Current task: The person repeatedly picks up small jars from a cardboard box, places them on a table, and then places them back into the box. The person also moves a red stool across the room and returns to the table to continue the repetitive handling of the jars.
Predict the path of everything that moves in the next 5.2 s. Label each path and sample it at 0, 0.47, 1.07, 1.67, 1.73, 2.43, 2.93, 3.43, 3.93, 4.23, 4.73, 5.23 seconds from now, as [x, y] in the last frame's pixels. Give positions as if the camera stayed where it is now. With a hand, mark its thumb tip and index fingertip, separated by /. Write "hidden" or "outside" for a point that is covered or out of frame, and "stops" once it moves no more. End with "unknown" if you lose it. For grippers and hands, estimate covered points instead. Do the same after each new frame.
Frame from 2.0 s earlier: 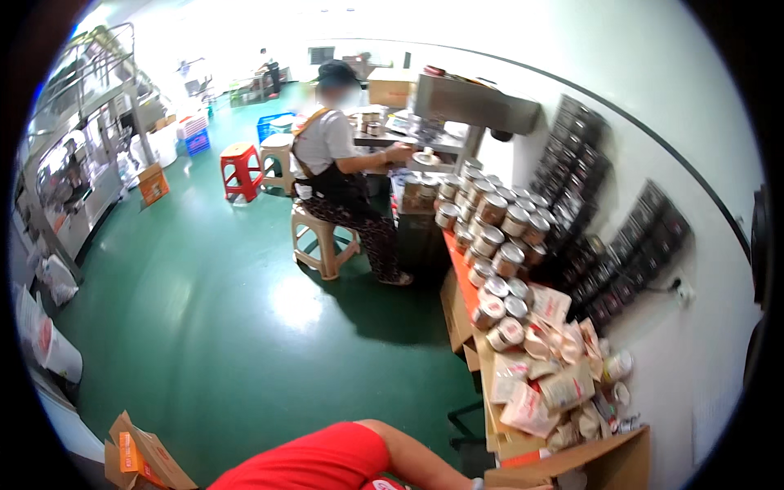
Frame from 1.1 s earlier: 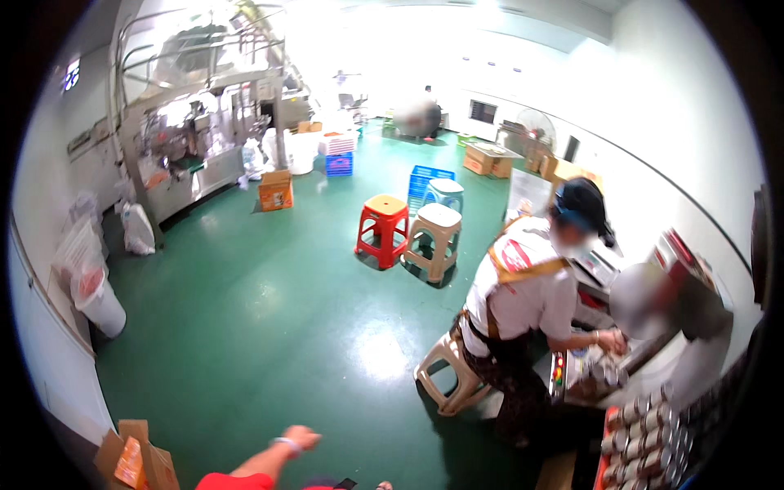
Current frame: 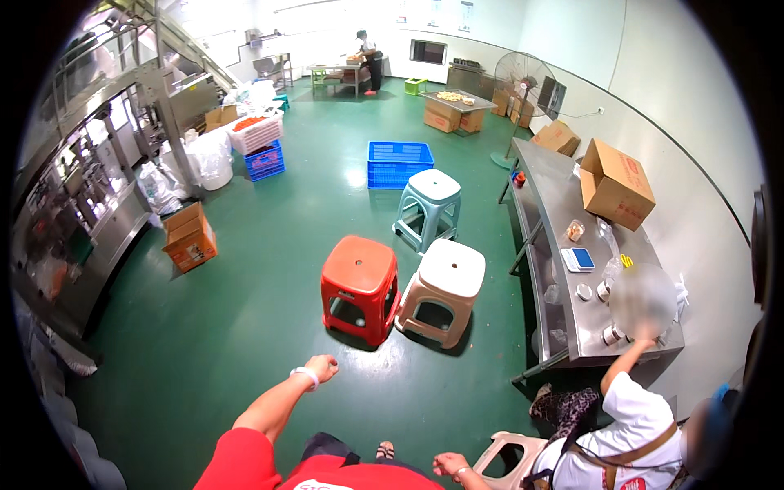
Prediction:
red plastic stool: [360, 285] [360, 288] [348, 305] [382, 381] [383, 414] outside outside hidden hidden hidden hidden hidden
left hand: [337, 370]/[334, 364] [363, 284]/[358, 271] [337, 303]/[342, 302] [366, 398]/[372, 392] [375, 428]/[377, 417] outside unknown
right hand: [438, 456]/[435, 460] [387, 470]/[385, 472] [304, 480]/[302, 482] outside outside outside unknown

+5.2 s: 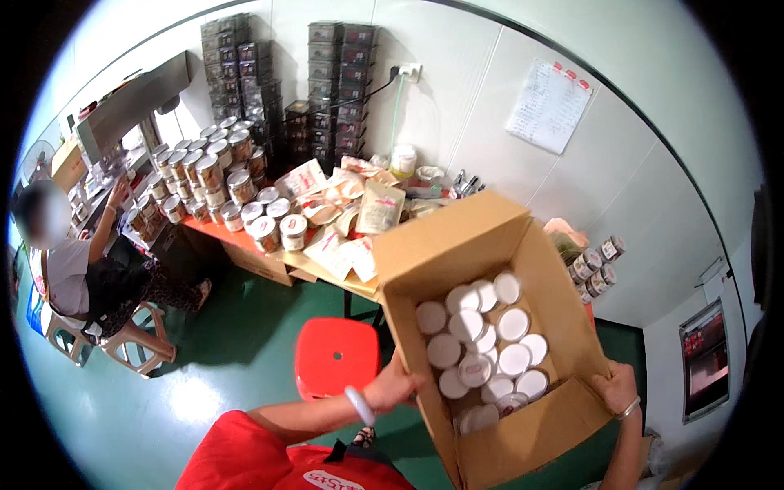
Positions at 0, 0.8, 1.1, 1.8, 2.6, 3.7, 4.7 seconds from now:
open cardboard box of lids: [488, 343] [326, 349] [329, 343] stops
clear jar with silver top: hidden hidden hidden [212, 168] [252, 280] [270, 384] [281, 351]
round plastic lid: hidden hidden hidden hidden [298, 288] [273, 389] [298, 347]
left hand: [423, 378]/[427, 351] [310, 396]/[301, 385] [295, 395]/[302, 402] [215, 180]/[198, 154] [238, 302]/[263, 242] [285, 347]/[309, 370] [283, 318]/[312, 347]
right hand: [593, 376]/[591, 361] [349, 342]/[350, 335] [316, 367]/[313, 350] [317, 356]/[320, 355] [306, 300]/[312, 294] [261, 413]/[256, 361] [277, 361]/[289, 323]

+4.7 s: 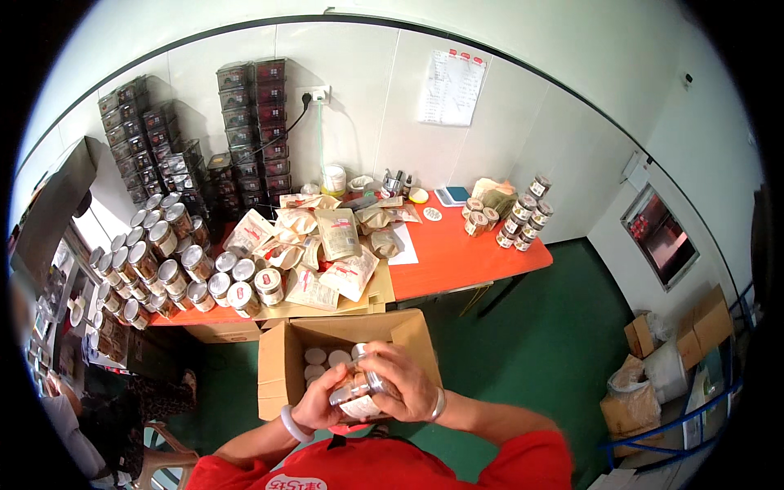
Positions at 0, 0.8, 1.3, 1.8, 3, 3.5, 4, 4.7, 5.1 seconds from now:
clear jar with silver top: [361, 390] [438, 284] [455, 272] [484, 232] hidden hidden hidden [483, 235] [483, 235]
clear jar with silver top: hidden hidden hidden hidden [190, 288] [189, 284] [231, 345] [346, 364] [389, 396]
round plastic lid: [374, 377] [452, 269] [458, 260] [485, 228] hidden hidden hidden [486, 231] [486, 231]
round plastic lid: hidden hidden hidden hidden hidden hidden hidden [347, 325] [400, 364]
left hand: [340, 364]/[374, 373] [433, 293]/[413, 283] [426, 311]/[406, 296] [377, 371]/[357, 364] [218, 317]/[202, 312] [203, 284]/[180, 284] [240, 365]/[216, 344] [353, 388]/[348, 357] [387, 425]/[397, 408]
right hand: [372, 397]/[365, 361] [448, 278]/[438, 263] [451, 275]/[450, 260] [477, 236]/[488, 228] [359, 374]/[359, 368] [360, 395]/[363, 384] [336, 376]/[338, 354] [369, 348]/[357, 334] [413, 410]/[376, 377]

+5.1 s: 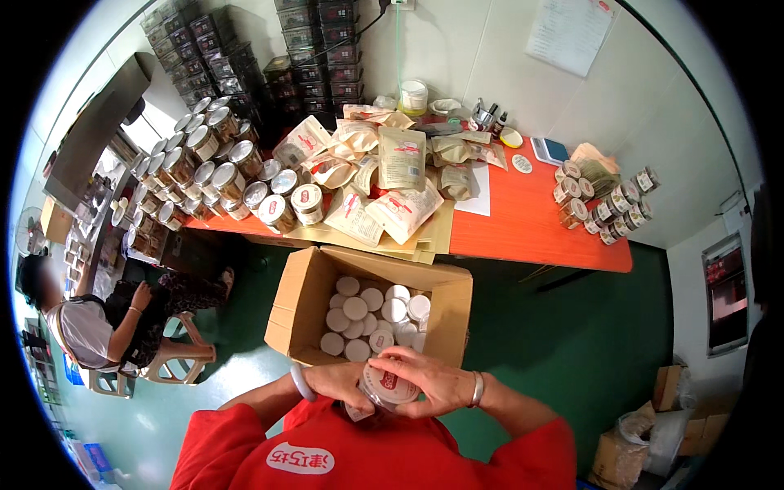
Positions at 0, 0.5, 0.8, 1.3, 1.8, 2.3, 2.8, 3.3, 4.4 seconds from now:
clear jar with silver top: [379, 391] [375, 391] [349, 372] [324, 322] [349, 316] [511, 240] [550, 180] stops
clear jar with silver top: [228, 181] [228, 181] [228, 181] [228, 181] [228, 181] [228, 181] [228, 181] [228, 181] [245, 239]
round plastic lid: [391, 380] [391, 392] [363, 376] [336, 324] [369, 316] [519, 234] [554, 175] stops
left hand: [369, 414]/[394, 392] [362, 383]/[393, 365] [341, 343]/[378, 359] [333, 332]/[335, 288] [353, 329]/[353, 287] [455, 305]/[443, 266] [395, 331]/[381, 309] [342, 311]/[325, 295] [249, 251]/[223, 209]
right hand: [401, 413]/[377, 359] [383, 413]/[385, 362] [362, 407]/[365, 347] [347, 342]/[365, 283] [374, 319]/[384, 283] [499, 244]/[510, 222] [514, 204]/[514, 201] [494, 212]/[494, 206] [362, 317]/[371, 310]

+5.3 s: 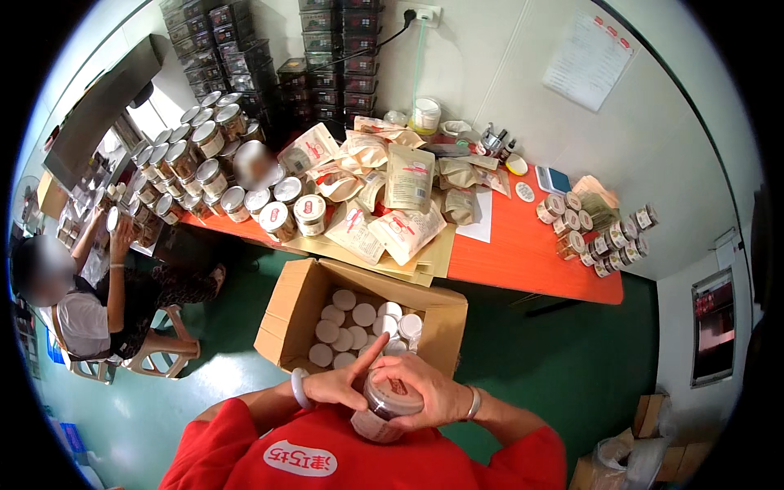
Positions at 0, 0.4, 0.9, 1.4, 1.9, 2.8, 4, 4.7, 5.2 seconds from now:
clear jar with silver top: [386, 405] [379, 389] [397, 336] [443, 327] [540, 253] hidden hidden [553, 228] [553, 228]
clear jar with silver top: hidden hidden hidden hidden hidden [155, 206] [249, 325] [307, 382] [306, 403]
round plastic lid: [396, 388] [395, 378] [407, 333] [451, 326] [537, 248] hidden hidden [558, 224] [558, 224]
round plastic lid: hidden hidden hidden hidden hidden hidden hidden [354, 363] [332, 395]
left hand: [368, 410]/[385, 341] [354, 363]/[397, 375] [402, 371]/[399, 311] [436, 359]/[437, 314] [422, 332]/[409, 305] [198, 205]/[169, 199] [258, 370]/[252, 305] [307, 401]/[322, 337] [305, 414]/[332, 367]
right hand: [391, 422]/[377, 374] [396, 423]/[377, 356] [398, 335]/[413, 303] [445, 342]/[452, 298] [524, 250]/[538, 240] [476, 292]/[479, 288] [333, 302]/[354, 292] [357, 387]/[318, 338] [322, 426]/[305, 372]

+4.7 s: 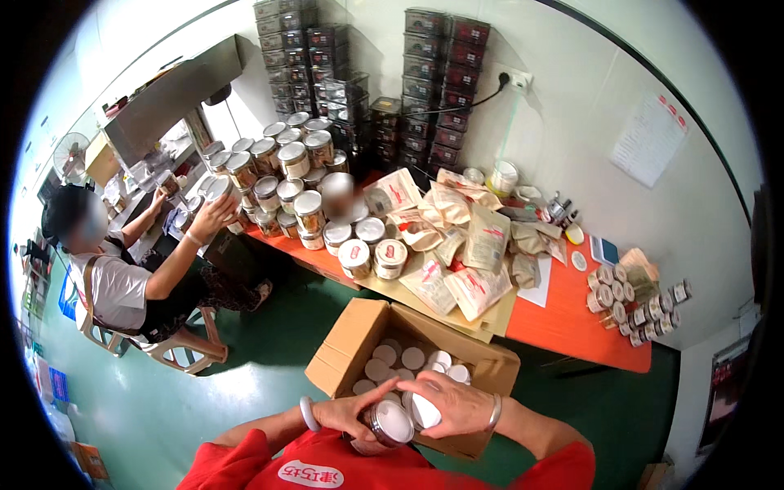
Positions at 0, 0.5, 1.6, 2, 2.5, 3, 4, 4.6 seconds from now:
clear jar with silver top: [386, 423] [386, 444] [458, 395] [554, 332] [582, 283] stops
clear jar with silver top: hidden hidden hidden hidden hidden [269, 173] [263, 188] [363, 379]
round plastic lid: [424, 409] [402, 437] [458, 387] [533, 332] [587, 279] stops
left hand: [374, 439]/[396, 381] [371, 451]/[399, 409] [447, 419]/[455, 371] [469, 382]/[474, 344] [399, 387]/[392, 358] [297, 306]/[275, 291] [274, 194]/[247, 165] [355, 380]/[372, 346]
right hand: [426, 432]/[404, 384] [390, 464]/[385, 414] [462, 376]/[464, 364] [542, 325]/[552, 314] [552, 324]/[559, 319] [485, 351]/[484, 349] [386, 363]/[393, 350] [416, 370]/[426, 373]

